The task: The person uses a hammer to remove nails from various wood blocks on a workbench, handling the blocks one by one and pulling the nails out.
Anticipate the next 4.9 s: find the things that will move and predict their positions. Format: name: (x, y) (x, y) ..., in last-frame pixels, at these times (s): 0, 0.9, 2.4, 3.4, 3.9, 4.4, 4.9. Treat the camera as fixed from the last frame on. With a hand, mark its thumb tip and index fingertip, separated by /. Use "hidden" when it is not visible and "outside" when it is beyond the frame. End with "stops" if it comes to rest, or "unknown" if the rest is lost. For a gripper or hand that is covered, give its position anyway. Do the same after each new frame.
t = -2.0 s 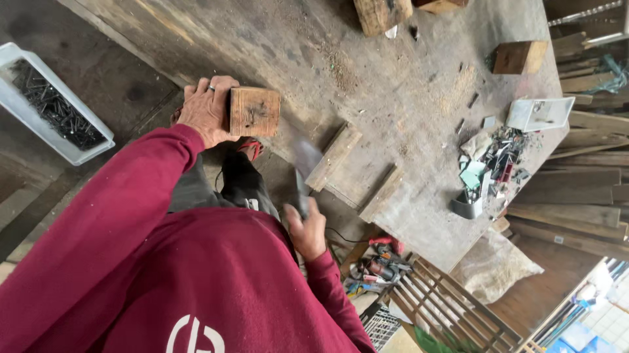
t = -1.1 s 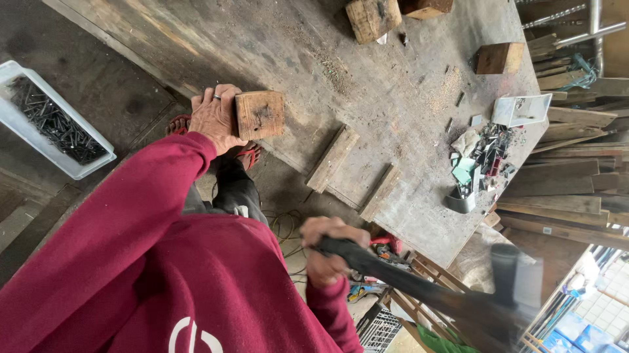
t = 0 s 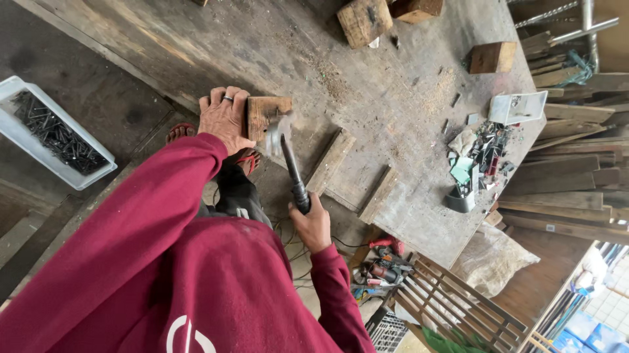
claw hammer: (291, 162) (367, 221) (309, 162) (305, 139) (294, 142) (287, 144) (291, 148)
large brown wood block with dark stain: (268, 118) (267, 114) (262, 107) (243, 93) outside outside outside
left hand: (253, 146)/(244, 96) (254, 142)/(242, 94) (268, 141)/(241, 96) (262, 138)/(233, 89) outside outside outside
right hand: (289, 203)/(300, 197) (311, 203)/(307, 202) (310, 205)/(307, 208) (300, 175)/(302, 180) (291, 174)/(297, 178) (285, 170)/(295, 176) (291, 178)/(300, 181)

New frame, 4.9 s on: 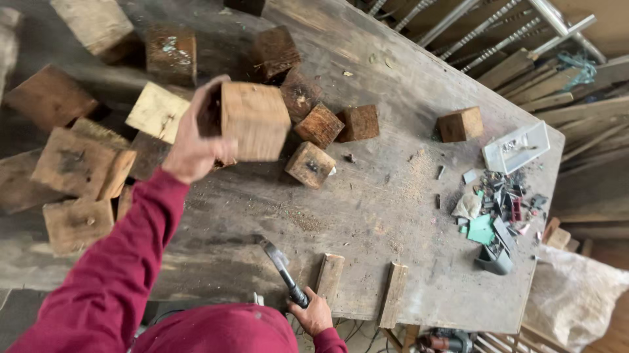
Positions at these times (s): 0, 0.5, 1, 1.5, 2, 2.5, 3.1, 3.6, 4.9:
claw hammer: (284, 273) (294, 270) (317, 291) (374, 332) outside (350, 345) (303, 294) (296, 266) (305, 246)
smooth light tan wood block: (251, 121) (249, 260) (255, 263) (252, 266) (251, 266) (250, 263) (251, 269) (200, 211) (214, 185)
yellowish wood block with dark nail spot: (310, 165) (310, 165) (310, 165) (310, 165) (310, 165) (310, 165) (310, 165) (310, 165) (267, 209)
left hand: (232, 147)/(224, 85) (223, 262)/(240, 252) (238, 291)/(209, 277) (255, 292)/(230, 263) (257, 292)/(231, 264) (257, 290)/(228, 263) (260, 281)/(227, 258) (224, 232)/(191, 237) (240, 208)/(269, 203)
right hand: (290, 304)/(302, 300) (294, 306)/(299, 294) (314, 335)/(317, 325) outside/(322, 339) outside outside/(308, 344) (302, 331)/(309, 329) (299, 307)/(303, 309) (301, 278)/(304, 277)

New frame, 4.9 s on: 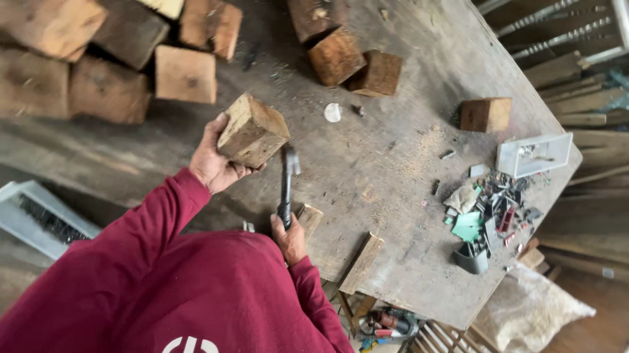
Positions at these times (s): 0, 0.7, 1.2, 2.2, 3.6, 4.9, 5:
claw hammer: (286, 186) (293, 218) (385, 332) (363, 328) (250, 225) (297, 167) (296, 165)
yellowish wood block with dark nail spot: (253, 130) (221, 185) (225, 181) (233, 180) (221, 171) outside outside
left hand: (218, 115)/(255, 123) (228, 214)/(186, 181) (232, 213)/(193, 182) (235, 214)/(199, 184) (225, 209)/(188, 172) outside outside
right hand: (273, 217)/(276, 217) (283, 249)/(287, 246) (308, 313)/(296, 292) (289, 317)/(286, 289) (252, 265)/(257, 262) (269, 184)/(268, 194) (267, 182)/(266, 192)

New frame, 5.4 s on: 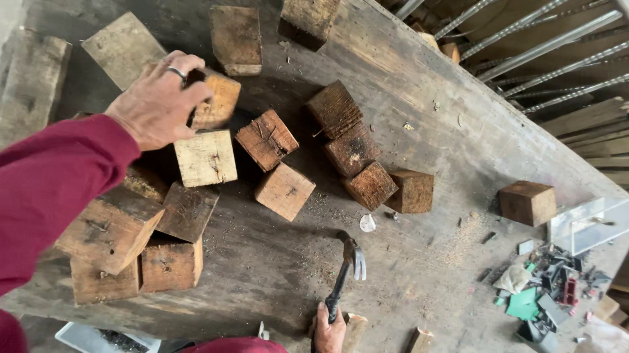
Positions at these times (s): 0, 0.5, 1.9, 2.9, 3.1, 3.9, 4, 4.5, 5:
claw hammer: (341, 277) (326, 270) (318, 233) (319, 230) (322, 250) outside outside outside outside
orange-sided wood block with white specks: (212, 99) (198, 111) (198, 111) (198, 111) (198, 111) hidden hidden hidden hidden
weathered grey wood block: (123, 49) (123, 49) (226, 192) (207, 89) (207, 89) hidden hidden hidden hidden
dark reddish-brown wood block: (334, 108) (334, 108) (334, 108) (366, 135) (332, 223) (282, 338) (282, 338) (289, 332) (289, 336)
left hand: (194, 128)/(201, 93) (201, 154)/(178, 117) (235, 217)/(212, 152) (330, 132)/(367, 145) (307, 244)/(326, 222) outside/(252, 332) outside/(257, 330) outside/(266, 326) outside/(265, 330)
right hand: (320, 306)/(319, 314) (307, 303)/(318, 300) (309, 271)/(321, 277) (314, 271)/(325, 274) (312, 270)/(323, 273) outside outside outside outside

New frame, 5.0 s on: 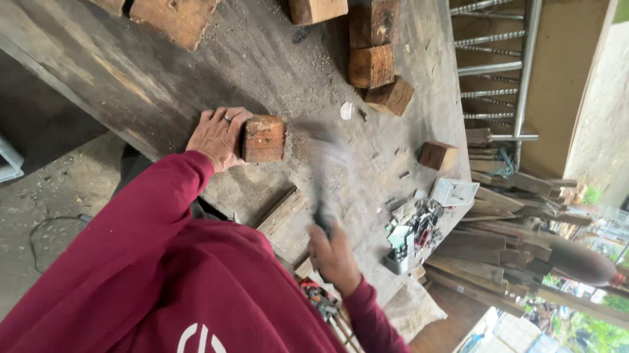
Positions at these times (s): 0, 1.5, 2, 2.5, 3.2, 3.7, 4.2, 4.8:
claw hammer: (320, 178) (288, 188) (294, 191) (416, 261) (290, 182) (287, 185) (289, 182) (365, 164)
dark reddish-brown wood block: (263, 138) (264, 131) (265, 134) (267, 131) (267, 130) (265, 128) (267, 124) (269, 120)
right hand: (327, 216)/(321, 214) (290, 228)/(296, 218) (283, 231)/(283, 233) (331, 262)/(325, 242) (285, 219)/(282, 225) (283, 219)/(274, 226) (277, 219)/(281, 218) (336, 224)/(329, 216)

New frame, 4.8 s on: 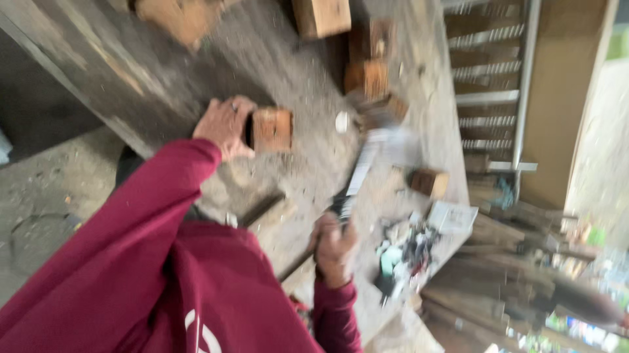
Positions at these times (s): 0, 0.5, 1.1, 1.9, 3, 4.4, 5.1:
claw hammer: (361, 172) (320, 174) (283, 166) (271, 148) (295, 165) (325, 244) (304, 139)
dark reddish-brown wood block: (271, 129) (273, 118) (288, 1) outside stops
dark brown wood block with pale chip: (371, 40) (371, 40) (371, 40) (400, 33) (238, 105) (245, 116) (302, 55)
left hand: (254, 162)/(253, 111) (256, 154)/(253, 105) (280, 23)/(261, 2) (380, 48)/outside (230, 127)/(232, 68) (223, 142)/(223, 86) (296, 84)/(274, 37)
right hand: (330, 229)/(323, 222) (289, 221)/(291, 225) (259, 189)/(253, 197) (248, 155)/(245, 163) (258, 195)/(258, 197) (258, 220)/(269, 208) (268, 165)/(260, 174)

